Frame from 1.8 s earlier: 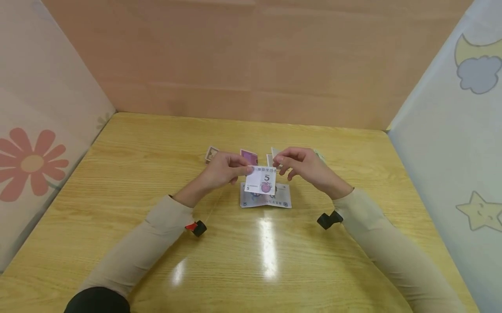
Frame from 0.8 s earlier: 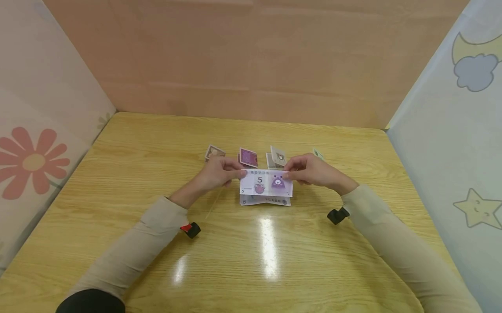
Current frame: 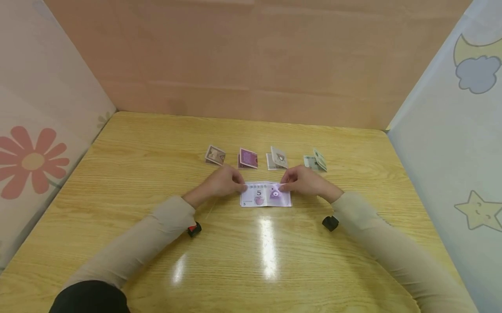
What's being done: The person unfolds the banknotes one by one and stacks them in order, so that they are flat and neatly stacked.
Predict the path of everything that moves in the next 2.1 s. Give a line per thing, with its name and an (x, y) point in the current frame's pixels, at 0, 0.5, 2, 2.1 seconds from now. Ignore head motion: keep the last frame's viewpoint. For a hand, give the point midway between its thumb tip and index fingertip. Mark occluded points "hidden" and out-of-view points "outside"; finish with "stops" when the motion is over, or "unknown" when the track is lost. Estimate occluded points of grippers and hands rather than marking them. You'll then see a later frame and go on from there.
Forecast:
left hand: (248, 190) (247, 189) (290, 179) (300, 179)
right hand: (286, 189) (286, 190) (331, 172) (337, 171)

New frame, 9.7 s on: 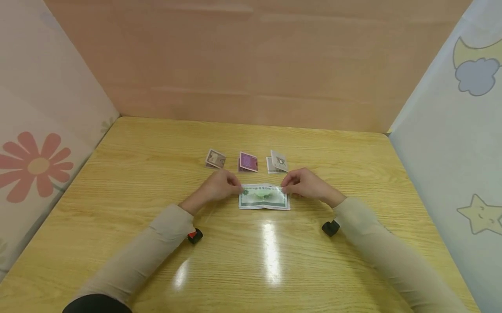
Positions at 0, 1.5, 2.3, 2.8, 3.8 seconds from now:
left hand: (245, 192) (274, 176) (298, 164) (280, 164) (276, 173)
right hand: (287, 191) (305, 173) (317, 167) (308, 163) (290, 157)

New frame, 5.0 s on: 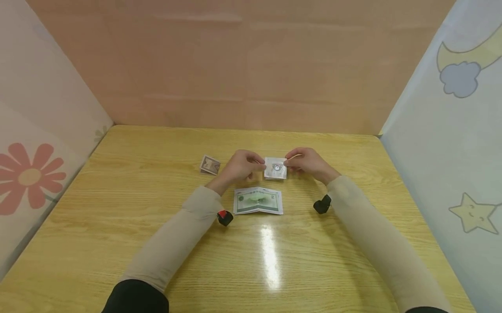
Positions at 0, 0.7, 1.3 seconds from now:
white banknote with penguin and tree: (275, 169) (274, 173) (270, 177)

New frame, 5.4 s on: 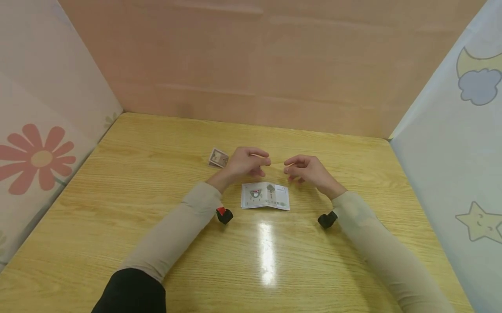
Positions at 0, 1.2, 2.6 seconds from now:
left hand: (273, 159) (249, 168) (249, 165)
right hand: (289, 168) (265, 156) (265, 154)

